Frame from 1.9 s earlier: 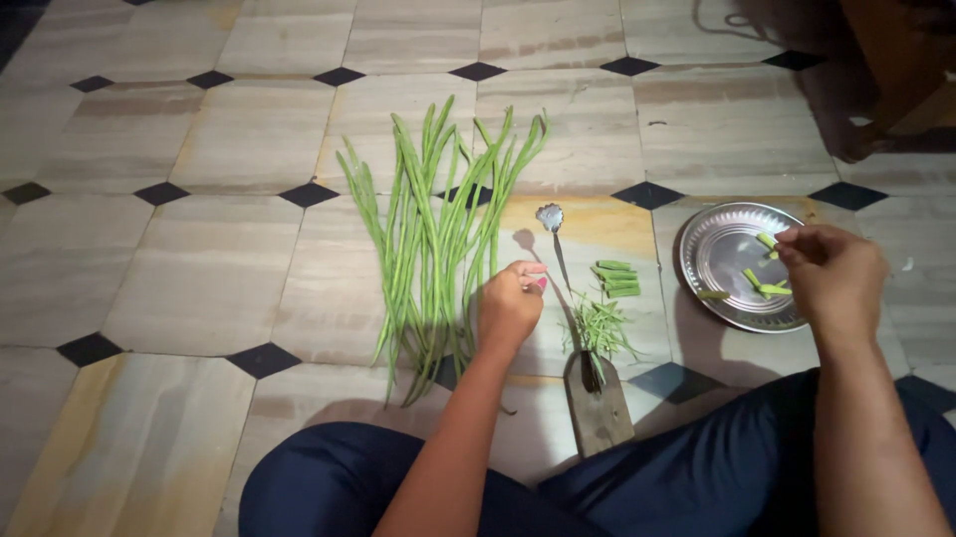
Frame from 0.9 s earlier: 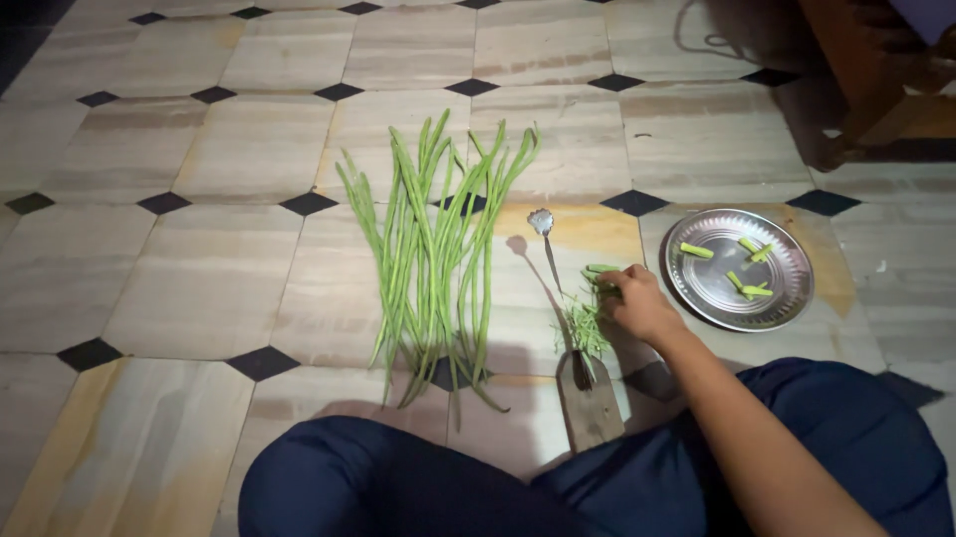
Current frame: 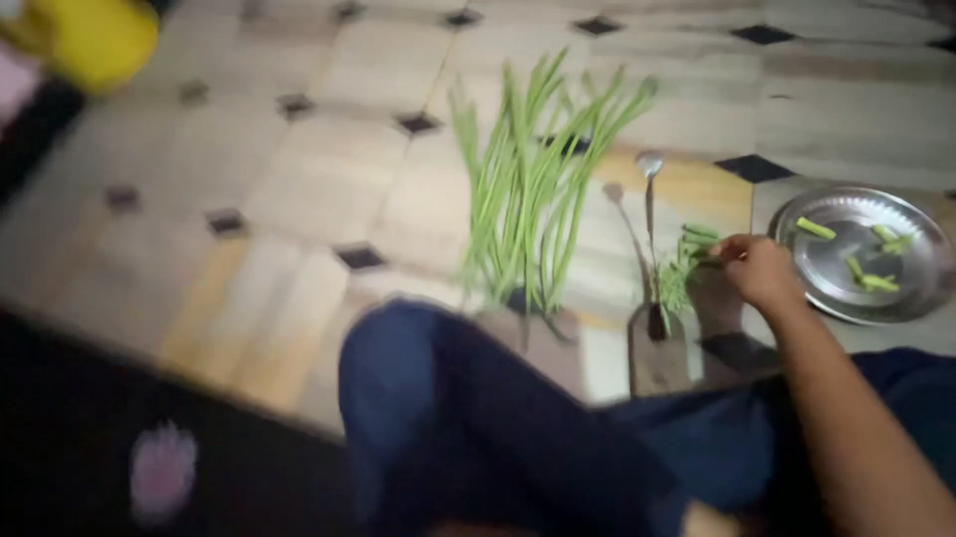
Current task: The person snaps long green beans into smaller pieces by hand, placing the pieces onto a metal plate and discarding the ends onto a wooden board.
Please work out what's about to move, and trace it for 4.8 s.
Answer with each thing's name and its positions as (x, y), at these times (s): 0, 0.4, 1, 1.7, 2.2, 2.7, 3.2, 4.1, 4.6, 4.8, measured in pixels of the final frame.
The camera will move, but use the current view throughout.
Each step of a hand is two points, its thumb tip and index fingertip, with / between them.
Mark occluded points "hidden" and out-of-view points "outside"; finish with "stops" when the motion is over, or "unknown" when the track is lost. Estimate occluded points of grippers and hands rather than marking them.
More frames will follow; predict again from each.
short green bean piece: hidden hidden hidden (602, 325) (583, 297) (575, 303) (570, 308) (546, 281) (577, 296) (577, 298)
left hand: (698, 459)/(716, 424) (726, 487)/(740, 445) (608, 333)/(606, 300) (583, 314)/(591, 310) (577, 296)/(585, 288) (570, 300)/(575, 293) (570, 304)/(573, 300) (541, 281)/(545, 270) (573, 293)/(577, 287) (574, 294)/(576, 288)
right hand: (632, 361)/(619, 353) (586, 282)/(573, 274) (602, 278)/(597, 264) (615, 318)/(601, 303) (594, 285)/(596, 275) (582, 286)/(586, 275) (581, 295)/(580, 286) (594, 291)/(599, 286) (589, 284)/(588, 271) (588, 285)/(586, 273)

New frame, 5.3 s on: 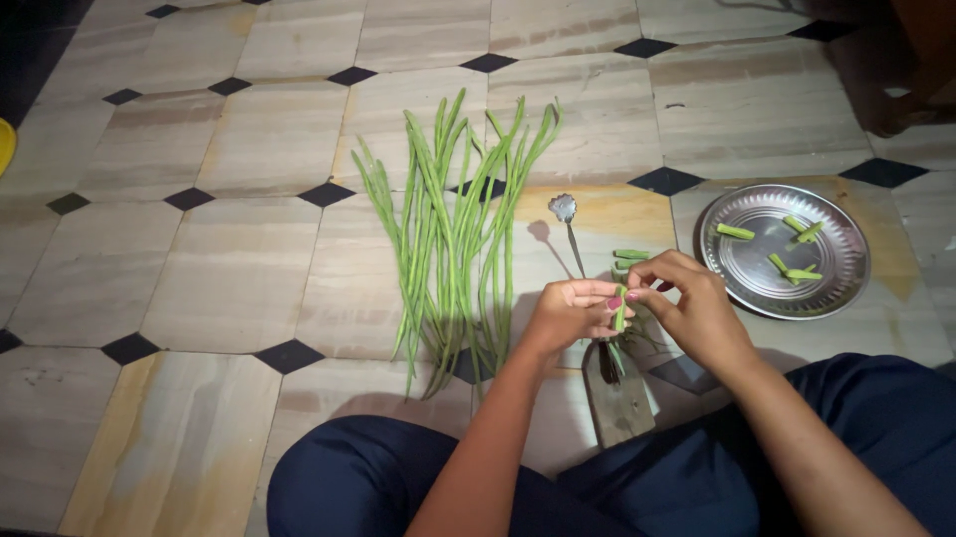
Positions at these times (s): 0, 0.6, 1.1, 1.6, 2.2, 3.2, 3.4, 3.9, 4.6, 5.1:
short green bean piece: (621, 309) (619, 314) (616, 308) (560, 264) (596, 286) (622, 287) (624, 290) (621, 285) (621, 297) (590, 271)
left hand: (616, 303)/(622, 292) (614, 309)/(622, 297) (612, 299)/(613, 291) (551, 268)/(558, 250) (592, 279)/(598, 268) (603, 288)/(613, 277) (599, 286)/(611, 282) (606, 288)/(607, 276) (614, 302)/(615, 289) (584, 267)/(582, 257)
right hand: (632, 292)/(632, 276) (636, 298)/(631, 286) (625, 300)/(624, 287) (637, 306)/(638, 297) (633, 296)/(634, 286) (635, 293)/(630, 287) (637, 293)/(629, 289) (634, 286)/(624, 284) (638, 298)/(639, 289) (641, 287)/(639, 277)

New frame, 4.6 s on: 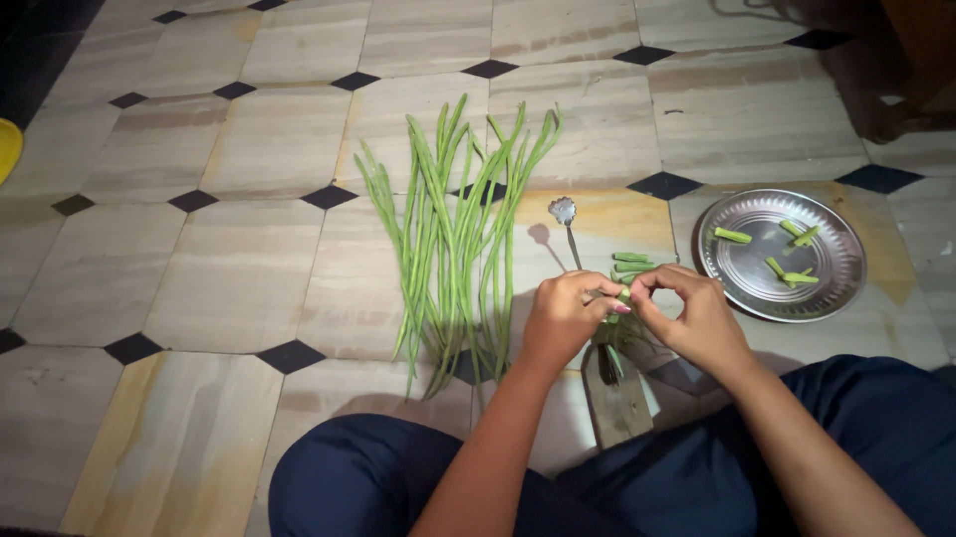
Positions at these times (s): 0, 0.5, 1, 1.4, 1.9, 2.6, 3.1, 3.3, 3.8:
short green bean piece: (621, 297) (591, 271) (588, 269) (611, 288) (618, 299) (615, 317) (590, 293) (580, 284) (574, 274)
left hand: (615, 301)/(616, 289) (585, 267)/(582, 257) (582, 270)/(587, 250) (605, 284)/(615, 267) (615, 292)/(622, 279) (610, 311)/(618, 296) (582, 285)/(588, 272) (572, 278)/(576, 262) (565, 271)/(569, 255)
right hand: (638, 298)/(640, 289) (642, 287)/(640, 277) (645, 282)/(646, 276) (630, 282)/(635, 266) (631, 288)/(634, 274) (628, 302)/(626, 291) (612, 310)/(615, 299) (614, 320)/(615, 310) (648, 325)/(641, 317)

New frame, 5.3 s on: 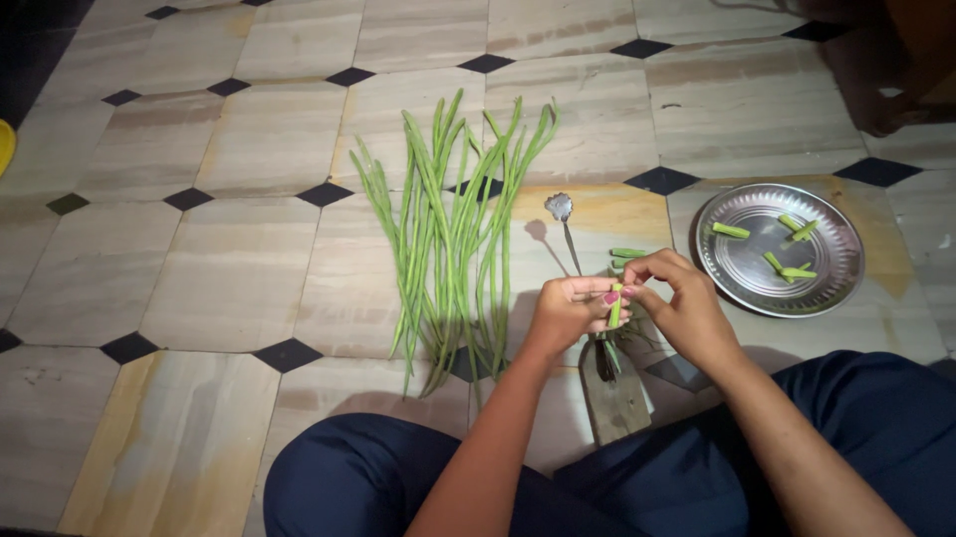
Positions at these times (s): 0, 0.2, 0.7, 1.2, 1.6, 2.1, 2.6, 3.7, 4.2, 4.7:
short green bean piece: (615, 306) (615, 309) (614, 306) (613, 307) (614, 310) (613, 309) (613, 310) (545, 266) (589, 281) (606, 293)
left hand: (615, 296)/(623, 285) (615, 299)/(623, 288) (615, 297)/(623, 286) (613, 297)/(622, 286) (613, 298)/(622, 290) (614, 299)/(622, 290) (613, 299)/(621, 289) (538, 264)/(547, 250) (585, 272)/(592, 259) (602, 281)/(609, 269)
right hand: (627, 290)/(628, 275) (627, 292)/(626, 279) (625, 291)/(630, 278) (625, 293)/(626, 282) (627, 294)/(628, 283) (625, 296)/(627, 285) (624, 298)/(627, 286) (638, 335)/(630, 321) (650, 312)/(635, 306) (629, 287)/(627, 269)

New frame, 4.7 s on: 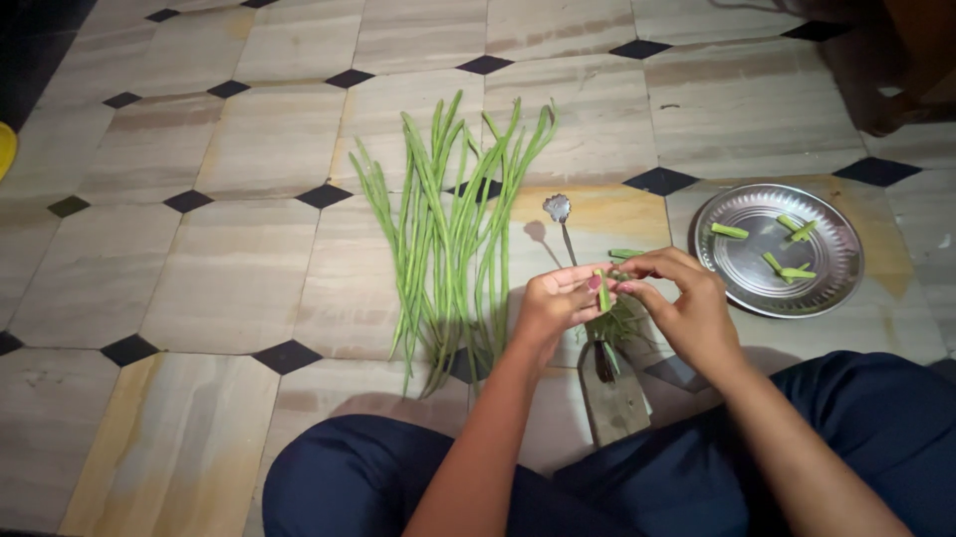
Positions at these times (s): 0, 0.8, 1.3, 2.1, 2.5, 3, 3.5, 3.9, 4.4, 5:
short green bean piece: (603, 292) (609, 309) (609, 306) (561, 273) (577, 274) (591, 286) (594, 288) (596, 289) (603, 306) (591, 290)
left hand: (599, 280)/(607, 268) (604, 302)/(612, 286) (604, 299)/(613, 285) (556, 264)/(563, 251) (575, 274)/(580, 258) (589, 281)/(593, 268) (593, 283)/(598, 271) (595, 285)/(601, 271) (602, 298)/(615, 288) (587, 282)/(591, 271)
right hand: (626, 287)/(624, 268) (623, 297)/(620, 277) (621, 297)/(619, 279) (636, 309)/(627, 298) (615, 299)/(613, 287) (610, 307)/(608, 294) (608, 314)/(615, 298) (607, 313)/(615, 293) (654, 270)/(664, 263) (628, 293)/(626, 286)

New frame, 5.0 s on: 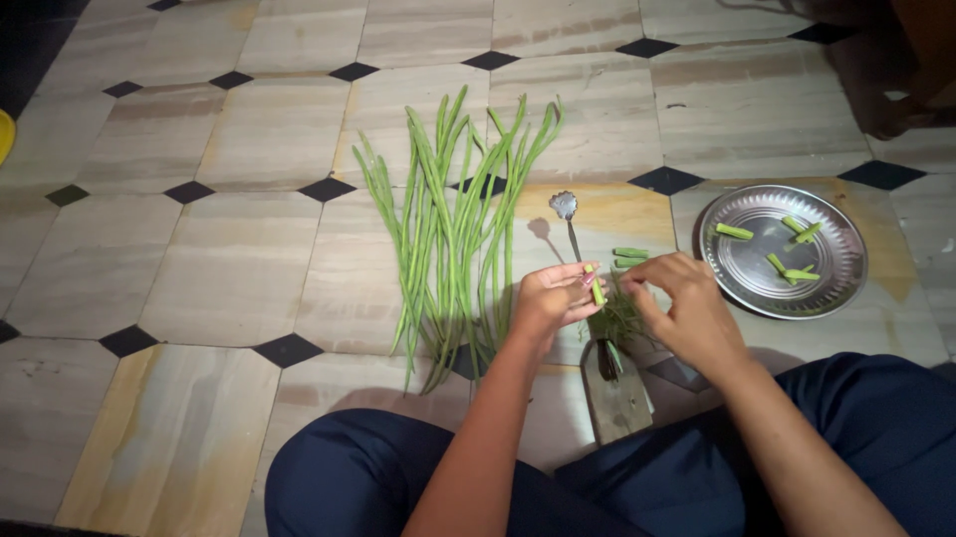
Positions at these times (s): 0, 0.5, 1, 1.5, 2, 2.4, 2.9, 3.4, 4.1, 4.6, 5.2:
short green bean piece: (595, 286) (599, 285) (603, 287) (598, 283) (603, 296) (609, 309) (607, 304) (609, 307) (610, 311) (595, 292) (570, 273)
left hand: (590, 278)/(595, 268) (594, 278)/(596, 266) (602, 280)/(600, 269) (592, 278)/(595, 265) (598, 294)/(604, 279) (609, 300)/(618, 290) (603, 298)/(613, 286) (611, 296)/(620, 291) (614, 297)/(622, 295) (591, 284)/(599, 271) (566, 268)/(571, 250)
right hand: (632, 289)/(630, 282) (618, 307)/(617, 297) (616, 311)/(619, 298) (619, 308)/(617, 294) (614, 312)/(620, 298) (676, 262)/(683, 259) (626, 294)/(626, 282) (624, 297)/(625, 280) (629, 297)/(621, 280) (628, 304)/(618, 294) (647, 299)/(640, 289)

